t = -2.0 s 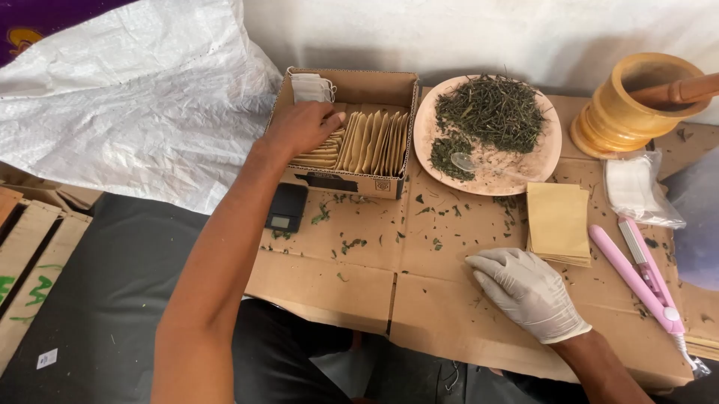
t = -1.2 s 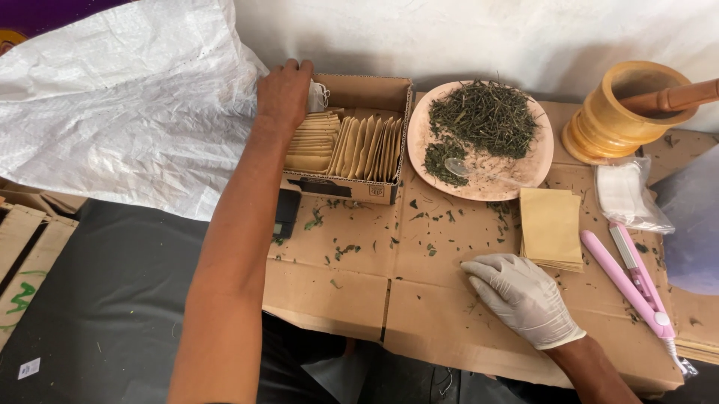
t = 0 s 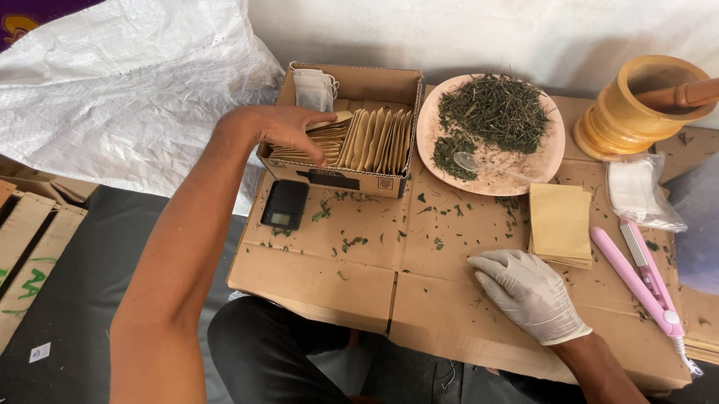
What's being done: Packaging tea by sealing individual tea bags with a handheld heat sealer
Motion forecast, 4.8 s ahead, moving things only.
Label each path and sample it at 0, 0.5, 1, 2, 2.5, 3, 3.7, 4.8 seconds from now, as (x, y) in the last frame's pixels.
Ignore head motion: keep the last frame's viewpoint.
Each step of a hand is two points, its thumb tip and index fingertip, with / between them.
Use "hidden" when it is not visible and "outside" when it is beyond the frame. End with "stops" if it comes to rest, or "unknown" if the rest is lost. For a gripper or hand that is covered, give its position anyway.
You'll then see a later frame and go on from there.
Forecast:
left hand: (317, 170)/(332, 117) (320, 168)/(330, 124) (308, 171)/(334, 119) (316, 163)/(333, 123) (321, 160)/(342, 112) (335, 172)/(325, 111) (333, 97)/(329, 95) (303, 85)/(312, 64)
right hand: (481, 278)/(474, 260) (481, 278)/(474, 261) (480, 278)/(473, 262) (455, 266)/(447, 247) (455, 266)/(449, 247) (456, 267)/(449, 249) stops

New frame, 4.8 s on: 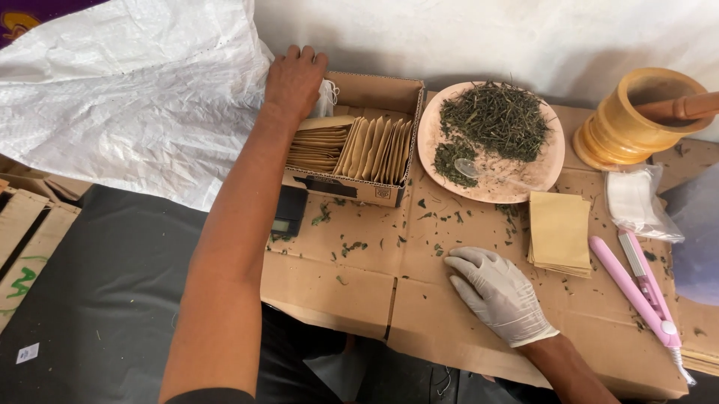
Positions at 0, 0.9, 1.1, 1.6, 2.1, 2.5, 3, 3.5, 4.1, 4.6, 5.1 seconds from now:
white tea bag with string: hidden hidden (327, 89) (416, 162) (475, 252) (471, 265) (478, 287) (496, 269) (469, 265) (453, 242) (454, 245)
pink handheld heat sealer: (638, 292) (638, 292) (638, 292) (638, 292) (638, 292) (638, 292) (638, 292) (638, 292) (638, 292) (634, 276) (690, 296)
left hand: (302, 87)/(313, 65) (296, 84)/(304, 76) (301, 74)/(315, 61) (411, 144)/(429, 137) (460, 255)/(477, 233) (456, 255)/(452, 246) (452, 259)/(453, 261) (468, 277)/(462, 278) (462, 270)/(467, 218) (442, 252)/(454, 196) (440, 255)/(453, 196)
right hand: (454, 279)/(449, 260) (455, 282)/(450, 261) (455, 282)/(450, 261) (488, 266)/(494, 249) (475, 277)/(489, 244) (489, 261)/(481, 256) (486, 261)/(485, 259) (515, 244)/(518, 241) (518, 250)/(531, 233) (617, 285)/(655, 255) (672, 313)/(704, 286)

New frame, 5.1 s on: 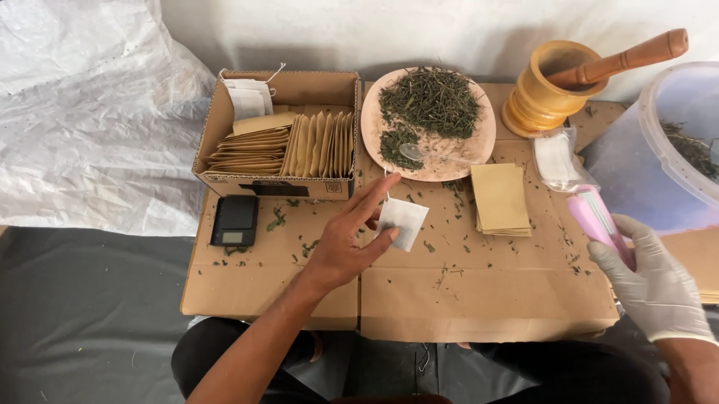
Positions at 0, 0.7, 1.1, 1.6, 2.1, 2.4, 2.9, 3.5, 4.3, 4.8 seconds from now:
white tea bag with string: (402, 224) (402, 231) (405, 233) (405, 235) (405, 239) hidden hidden hidden (399, 232) (399, 233)
pink handheld heat sealer: (607, 236) (443, 230) (435, 230) (434, 230) (433, 230) (427, 235) (422, 234) (422, 232) (430, 223) (428, 223)
left hand: (392, 237)/(394, 179) (396, 243)/(399, 186) (395, 245)/(399, 186) (402, 240)/(402, 185) (406, 247)/(398, 187) (400, 241)/(398, 197) (393, 246)/(398, 203) (393, 243)/(385, 183) (396, 244)/(402, 230) (395, 242)/(398, 219)
right hand: (596, 253)/(617, 226) (449, 256)/(444, 225) (439, 253)/(437, 221) (432, 247)/(430, 220) (434, 249)/(431, 223) (429, 256)/(425, 228) (435, 257)/(424, 223) (434, 254)/(425, 219) (442, 247)/(433, 211) (441, 247)/(435, 211)

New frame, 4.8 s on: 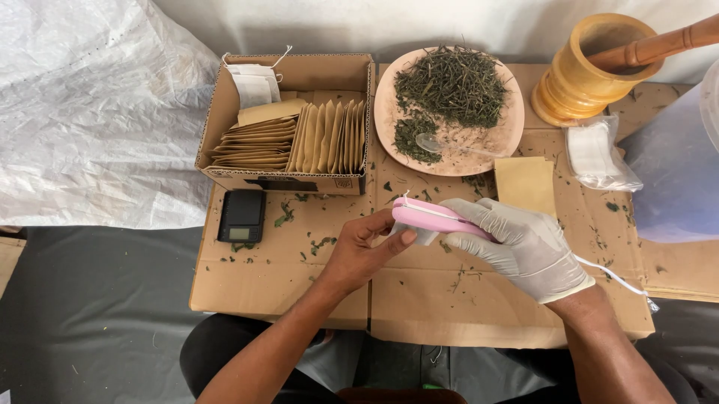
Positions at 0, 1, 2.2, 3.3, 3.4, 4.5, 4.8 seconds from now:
left hand: (411, 240)/(414, 213) (410, 235)/(414, 226) (412, 229)/(414, 218) (411, 233)/(410, 227) stops
right hand: (461, 246)/(455, 207) (455, 243)/(452, 209) (443, 240)/(444, 211) (449, 228)/(442, 211) (450, 228)/(441, 212) (447, 231)/(448, 204) (444, 234)/(448, 206)

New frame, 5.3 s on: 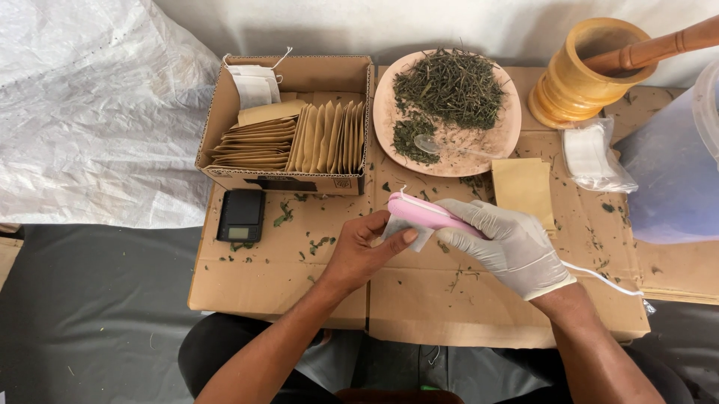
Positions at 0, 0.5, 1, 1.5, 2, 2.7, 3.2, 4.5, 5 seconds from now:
white tea bag with string: (408, 230) (407, 230) (407, 230) (407, 231) (407, 230) (406, 230) (404, 230) (408, 230) (405, 211)
pink handheld heat sealer: (443, 220) (442, 220) (442, 220) (440, 218) (440, 219) (438, 219) (437, 220) (443, 229) (531, 201)
left hand: (414, 236)/(414, 229) (413, 231)/(415, 226) (410, 228)/(415, 224) (410, 232)/(415, 220) (409, 232)/(413, 220) (409, 232)/(411, 217) (409, 230)/(412, 213) (418, 233)/(417, 233) (402, 220)/(411, 211)
right hand: (442, 239)/(445, 209) (441, 239)/(444, 210) (441, 238)/(443, 209) (439, 236)/(440, 206) (439, 237)/(440, 207) (439, 236)/(439, 207) (436, 238)/(437, 209) (444, 241)/(446, 215) (535, 222)/(547, 190)

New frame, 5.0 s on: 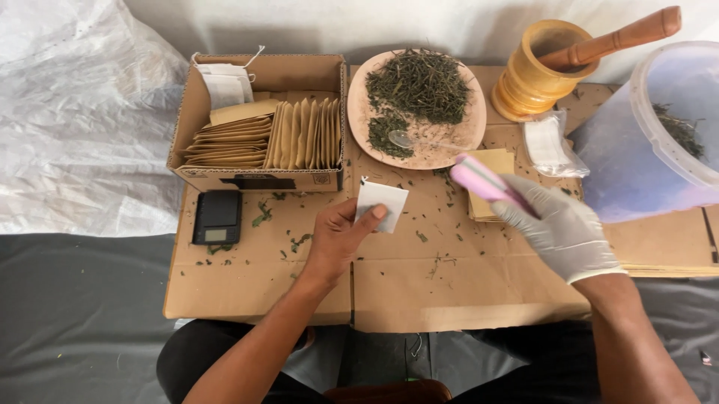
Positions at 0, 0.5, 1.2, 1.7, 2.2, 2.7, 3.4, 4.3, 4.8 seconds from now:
white tea bag with string: (381, 206) (378, 206) (376, 204) (373, 201) (370, 200) (379, 206) (395, 224) (388, 222) (449, 166)
pink handheld heat sealer: (498, 191) (565, 185) (560, 209) (568, 214) stops
empty kraft paper sachet: (491, 180) (491, 180) (491, 180) (499, 183) (504, 186) (473, 212) (401, 234) (389, 232) (370, 212)
left hand: (379, 214)/(387, 206) (379, 213)/(385, 205) (377, 210)/(383, 202) (379, 205)/(378, 197) (375, 204)/(375, 194) (380, 217)/(391, 192) (396, 234)/(400, 227) (394, 227)/(396, 217) (349, 211)/(368, 206)
right hand: (502, 211)/(511, 181) (551, 199)/(574, 182) (543, 215)/(570, 194) (495, 222)/(494, 187) (517, 223)/(508, 211) (517, 231)/(501, 213) (455, 211)/(425, 200) (406, 207)/(390, 210) (437, 194)/(440, 177)

